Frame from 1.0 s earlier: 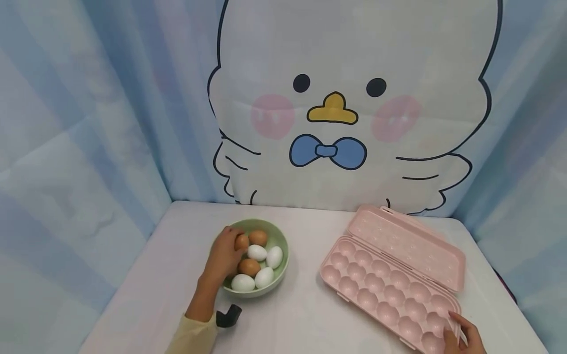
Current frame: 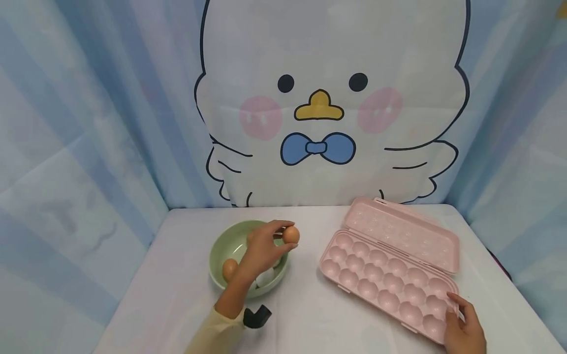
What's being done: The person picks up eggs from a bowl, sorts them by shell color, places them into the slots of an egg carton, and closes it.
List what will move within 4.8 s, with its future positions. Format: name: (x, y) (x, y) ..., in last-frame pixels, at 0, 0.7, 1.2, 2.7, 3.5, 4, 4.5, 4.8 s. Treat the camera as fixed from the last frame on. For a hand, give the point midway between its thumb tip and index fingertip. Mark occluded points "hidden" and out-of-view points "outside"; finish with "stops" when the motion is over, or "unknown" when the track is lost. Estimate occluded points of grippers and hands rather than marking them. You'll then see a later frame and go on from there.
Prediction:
brown egg: (291, 235) (333, 230) (345, 238) stops
left hand: (296, 234) (339, 231) (349, 239) (350, 238) (348, 233) (314, 217) (255, 231) (240, 250)

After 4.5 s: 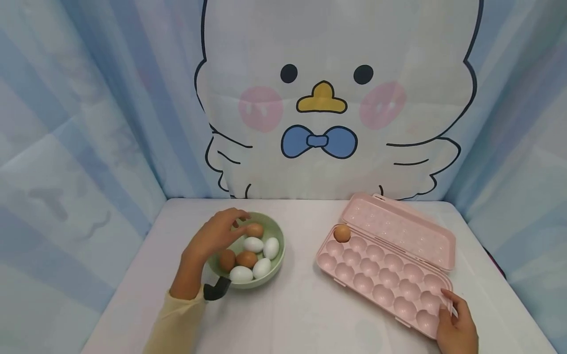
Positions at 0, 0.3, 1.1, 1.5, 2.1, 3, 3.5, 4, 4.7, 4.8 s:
brown egg: (228, 260) (228, 260) hidden hidden (233, 257) (256, 228) (293, 214) (328, 220) (351, 226) (353, 228)
left hand: (253, 224) (238, 242) (234, 258) (236, 259) (236, 254) (263, 229) (300, 216) (333, 221) (354, 228) (357, 229)

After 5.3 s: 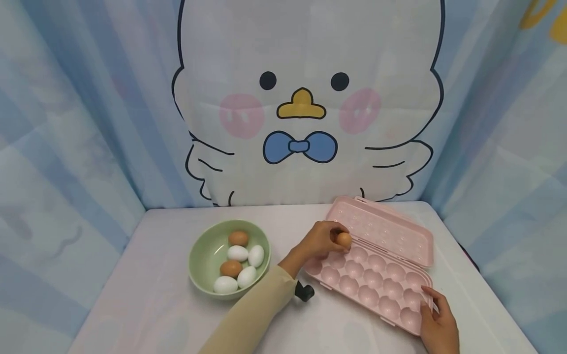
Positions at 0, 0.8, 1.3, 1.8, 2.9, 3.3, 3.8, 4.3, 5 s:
brown egg: (238, 238) (238, 238) (238, 238) (238, 238) (238, 238) (238, 238) (238, 238) (238, 238) (244, 251)
left hand: (348, 241) (348, 245) (347, 245) (346, 244) (330, 235) (287, 236) (236, 238) (244, 239) (253, 249)

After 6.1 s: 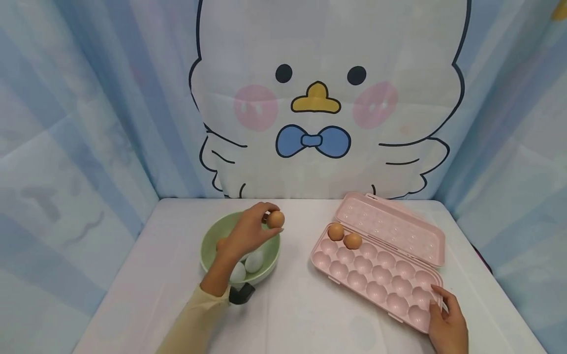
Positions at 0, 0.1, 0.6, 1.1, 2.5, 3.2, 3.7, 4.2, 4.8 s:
brown egg: (276, 219) (279, 219) (310, 222) (349, 234) (368, 250) stops
left hand: (282, 220) (287, 220) (315, 223) (352, 235) (374, 251) (373, 250) (366, 244) (322, 231) (237, 231)

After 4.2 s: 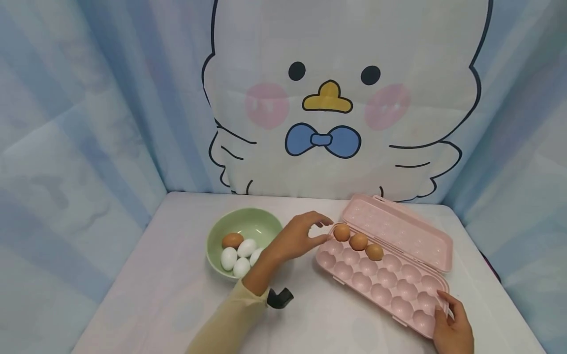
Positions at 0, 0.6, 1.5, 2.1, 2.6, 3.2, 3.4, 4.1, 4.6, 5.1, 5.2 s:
brown egg: (232, 241) (232, 241) (254, 236) (265, 230) (284, 216) (346, 231) (365, 238) (392, 249) (392, 258) stops
left hand: (329, 230) (244, 228) (256, 236) (268, 228) (289, 218) (350, 232) (369, 240) (396, 252) (395, 260) stops

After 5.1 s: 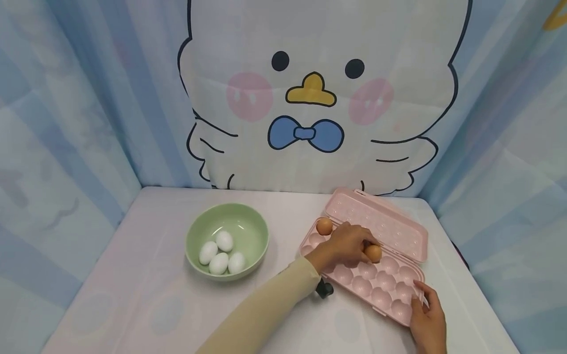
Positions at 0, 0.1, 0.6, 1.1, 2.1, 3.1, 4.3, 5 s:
white egg: (224, 240) (224, 240) (224, 240) (224, 240) (224, 240) (250, 247) (311, 223) (321, 235)
left hand: (376, 253) (376, 254) (378, 251) (355, 241) (231, 234) (255, 246) (316, 223) (324, 234)

